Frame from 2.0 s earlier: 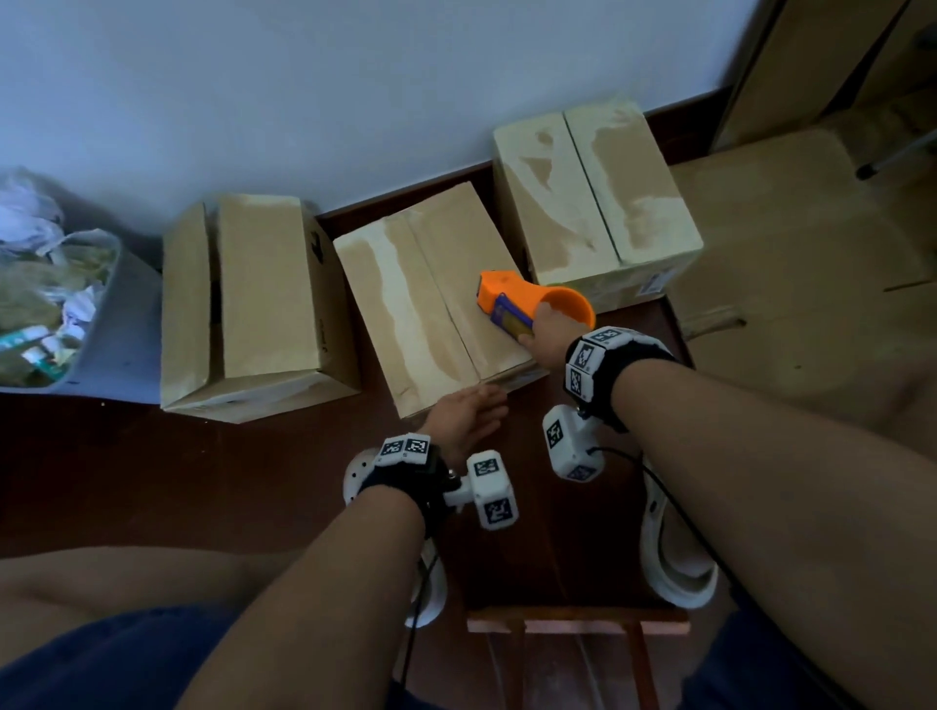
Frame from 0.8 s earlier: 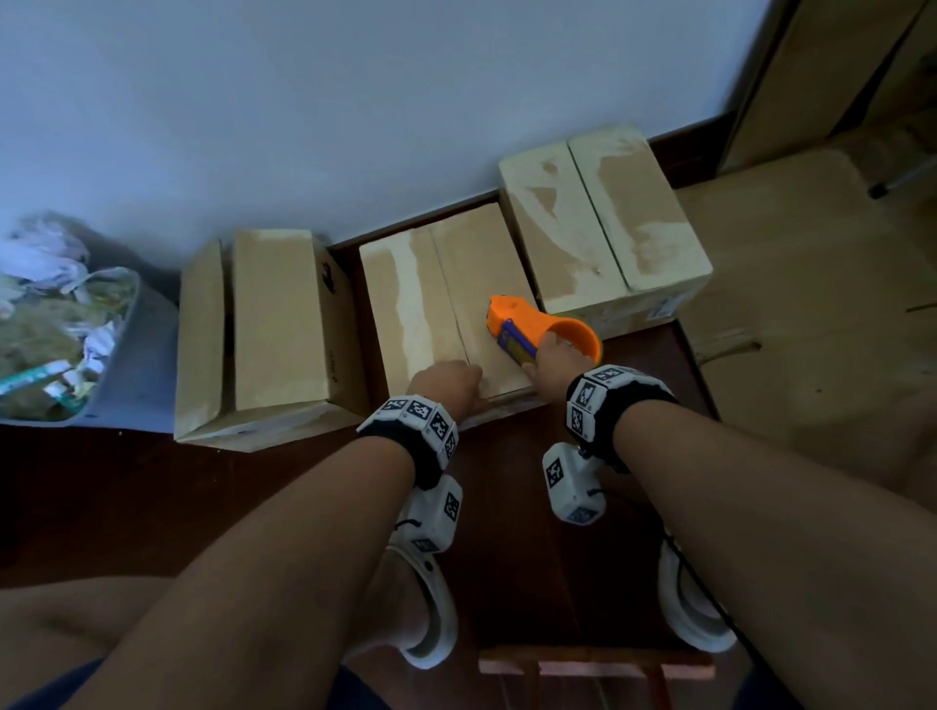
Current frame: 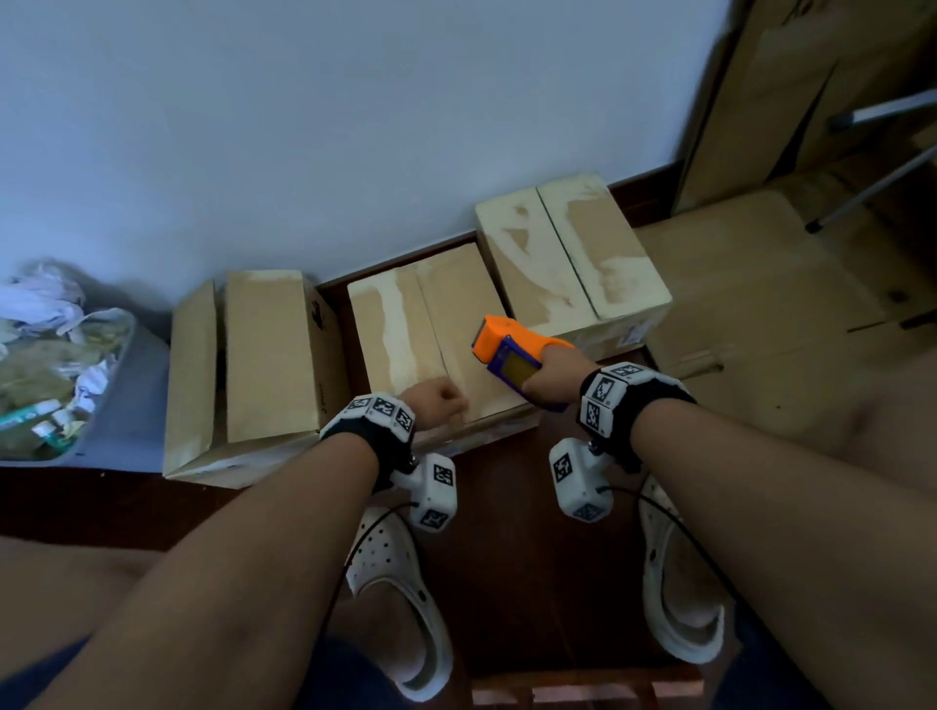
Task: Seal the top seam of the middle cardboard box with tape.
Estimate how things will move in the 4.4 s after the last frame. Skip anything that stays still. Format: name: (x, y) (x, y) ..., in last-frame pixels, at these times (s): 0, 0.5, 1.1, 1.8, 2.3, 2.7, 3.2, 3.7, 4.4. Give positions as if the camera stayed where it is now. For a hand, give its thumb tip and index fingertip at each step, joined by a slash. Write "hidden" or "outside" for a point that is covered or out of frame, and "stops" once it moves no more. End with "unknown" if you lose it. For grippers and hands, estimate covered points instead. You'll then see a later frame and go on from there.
orange and blue tape dispenser: (517, 351) (486, 410) (467, 441) (468, 427) (492, 443) (473, 443) (462, 440) (452, 437) (446, 438)
left hand: (466, 400)/(457, 404) (431, 373)/(445, 384) (427, 414)/(434, 420) (406, 400)/(414, 404) (383, 445)/(380, 439) (381, 459)/(373, 442) (383, 458)/(374, 439) (385, 457)/(377, 440) (386, 459)/(382, 439)
right hand: (517, 386)/(536, 389) (461, 394)/(525, 417) (447, 431)/(499, 451) (454, 426)/(511, 432) (482, 443)/(526, 433) (475, 441)/(510, 440) (468, 434)/(495, 439) (454, 427)/(471, 416) (447, 430)/(466, 418)

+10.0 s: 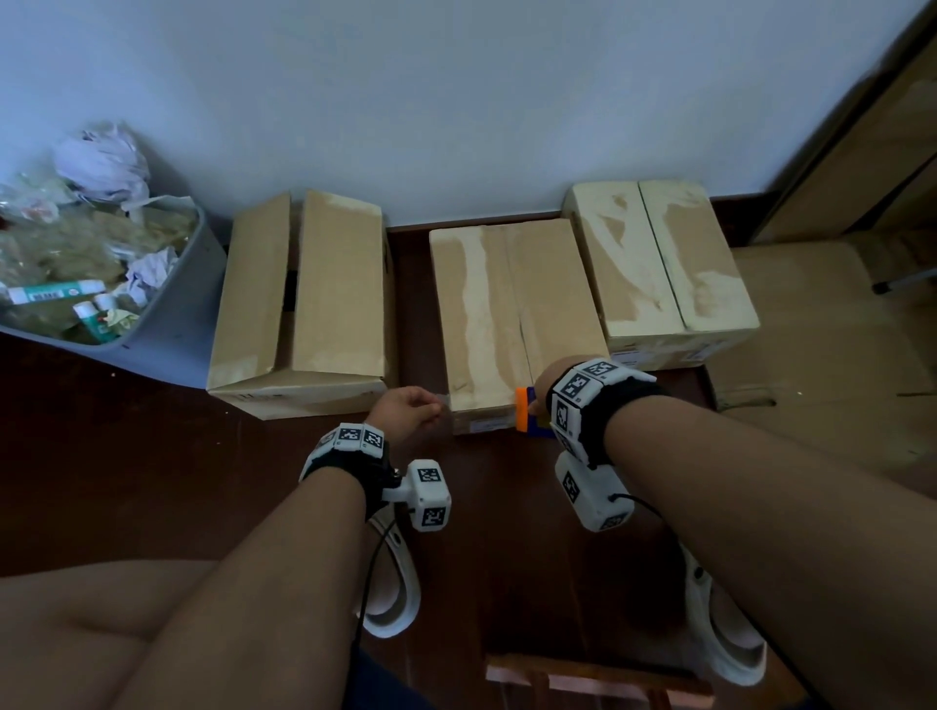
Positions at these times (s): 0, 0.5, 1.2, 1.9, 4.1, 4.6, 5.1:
left hand: (437, 408)/(442, 406) (443, 397)/(443, 398) (441, 402)/(451, 403) (451, 389)/(452, 395) (454, 394)/(441, 402) (449, 393)/(436, 393) (504, 395)/(498, 385)
right hand: (533, 412)/(554, 417) (532, 403)/(539, 397) (534, 403)/(537, 390) (542, 407)/(546, 395) unknown

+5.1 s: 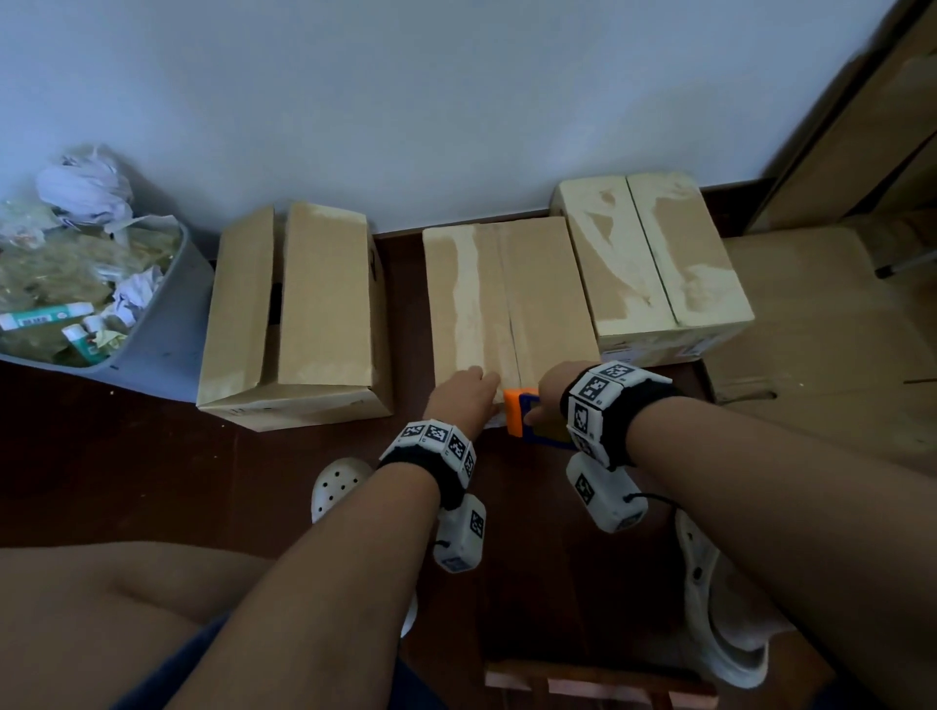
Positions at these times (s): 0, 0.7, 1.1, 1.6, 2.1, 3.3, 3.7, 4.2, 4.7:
orange and blue tape dispenser: (524, 414) (530, 423) (532, 423) (581, 415) (652, 413) (671, 410) (679, 407) (656, 402) (639, 391)
left hand: (493, 400)/(487, 389) (474, 409)/(473, 390) (471, 411)/(471, 392) (475, 409)/(471, 389) (472, 406)/(471, 392) (469, 406)/(471, 392) (470, 405)/(472, 392) stops
right hand: (536, 412)/(547, 397) (528, 428)/(579, 427) (533, 435)/(578, 429) (582, 429)/(626, 425) (655, 430)/(699, 428) (672, 430)/(704, 427) (681, 433)/(708, 419) (661, 417)/(698, 415) (639, 401)/(678, 406)

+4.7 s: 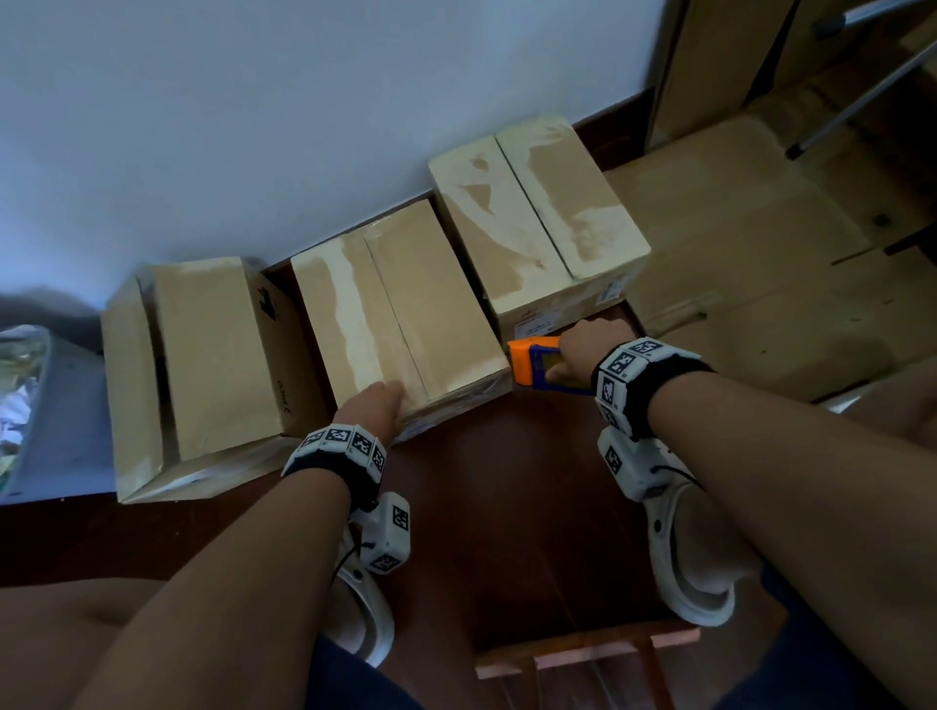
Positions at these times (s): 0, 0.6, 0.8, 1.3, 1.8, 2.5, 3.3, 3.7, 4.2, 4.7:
orange and blue tape dispenser: (543, 363) (557, 344) (564, 331) (417, 310) (409, 315) stops
closed cardboard box with a pale stripe: (400, 313) (386, 313) (382, 317) (399, 331) (401, 333) (401, 327) (398, 327) stops
left hand: (397, 420)/(396, 403) (396, 415)/(395, 397) (399, 414)/(396, 401) (397, 434)/(393, 423) (412, 433)/(393, 423) (438, 425)/(411, 416) (475, 410)/(453, 395) (475, 405)/(463, 383) (468, 412)/(459, 399) (467, 414)/(454, 401)
right hand: (547, 373)/(583, 368) (549, 338)/(587, 360) (556, 327)/(598, 353) (435, 332)/(435, 305) (464, 336)/(457, 337) (435, 410)/(430, 397) (488, 392)/(485, 377) (508, 350)/(524, 364) (498, 374)/(518, 391) (520, 366)/(501, 420)

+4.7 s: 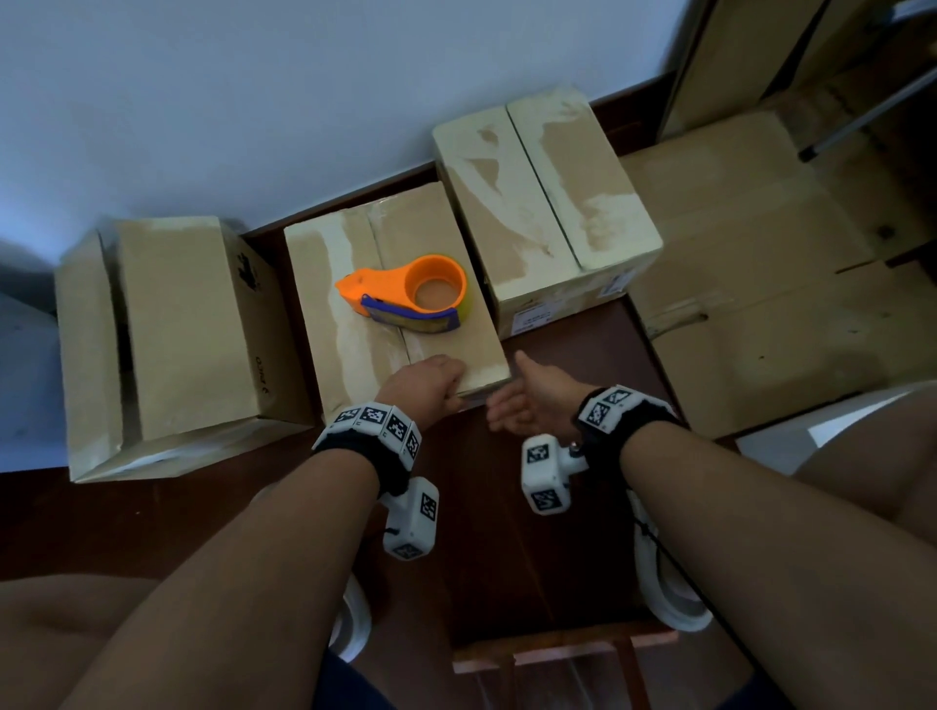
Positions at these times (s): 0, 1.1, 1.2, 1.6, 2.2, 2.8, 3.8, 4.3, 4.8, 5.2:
orange and blue tape dispenser: (406, 293) (406, 293) (406, 293) (406, 293) (406, 293) (406, 293) (423, 338) (520, 342) (602, 379) (593, 423)
closed cardboard box with a pale stripe: (392, 300) (391, 298) (392, 299) (390, 303) (390, 308) (388, 310) (402, 338) (424, 402) (446, 458) (433, 452)
left hand: (460, 404)/(448, 390) (460, 403)/(449, 391) (460, 404)/(449, 392) (504, 386)/(495, 361) (407, 421)/(402, 410) (363, 426)/(350, 415) (386, 439)/(350, 370) (377, 474)/(357, 417) (444, 489)/(408, 477) (402, 500)/(397, 403)
right hand: (519, 358)/(496, 413) (483, 367)/(507, 364) (470, 367)/(499, 362) (500, 368)/(505, 362) (486, 362)/(508, 375) (469, 373)/(500, 406) (438, 381)/(456, 351) (506, 381)/(502, 322) (578, 418)/(582, 385) (584, 434)/(590, 439)

